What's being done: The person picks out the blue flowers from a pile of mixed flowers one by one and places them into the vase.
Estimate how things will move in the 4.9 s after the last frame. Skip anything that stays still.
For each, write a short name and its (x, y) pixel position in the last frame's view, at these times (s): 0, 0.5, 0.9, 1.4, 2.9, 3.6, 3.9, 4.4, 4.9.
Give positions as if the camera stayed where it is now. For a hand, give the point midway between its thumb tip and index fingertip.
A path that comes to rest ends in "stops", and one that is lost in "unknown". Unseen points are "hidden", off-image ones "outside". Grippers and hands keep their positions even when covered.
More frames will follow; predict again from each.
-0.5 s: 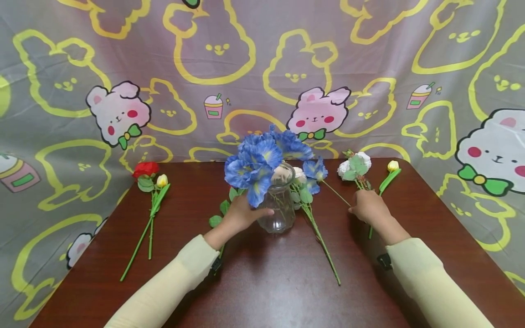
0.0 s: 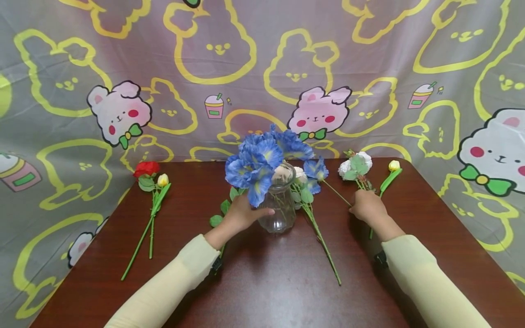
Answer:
blue iris flower with thin green stem: (317, 174) (318, 174) (318, 173) (319, 171) (336, 129) (335, 108) (322, 106) (298, 114) (294, 118)
left hand: (267, 199) (267, 198) (267, 198) (267, 198) (244, 186) (242, 181) (262, 178) (294, 167) (297, 177)
right hand: (354, 212) (356, 209) (357, 211) (356, 209) (357, 187) (346, 181) (330, 185) (304, 199) (292, 206)

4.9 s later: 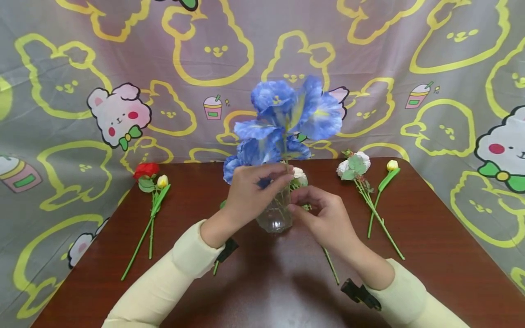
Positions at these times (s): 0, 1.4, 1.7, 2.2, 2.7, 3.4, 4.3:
blue iris flower with thin green stem: (290, 118) (302, 127) (301, 123) (318, 139) (314, 147) (310, 157) (315, 161)
left hand: (293, 176) (274, 170) (280, 163) (291, 158) (289, 171) (281, 184) (280, 187)
right hand: (289, 204) (288, 190) (285, 190) (281, 187) (281, 188) (283, 190) (281, 193)

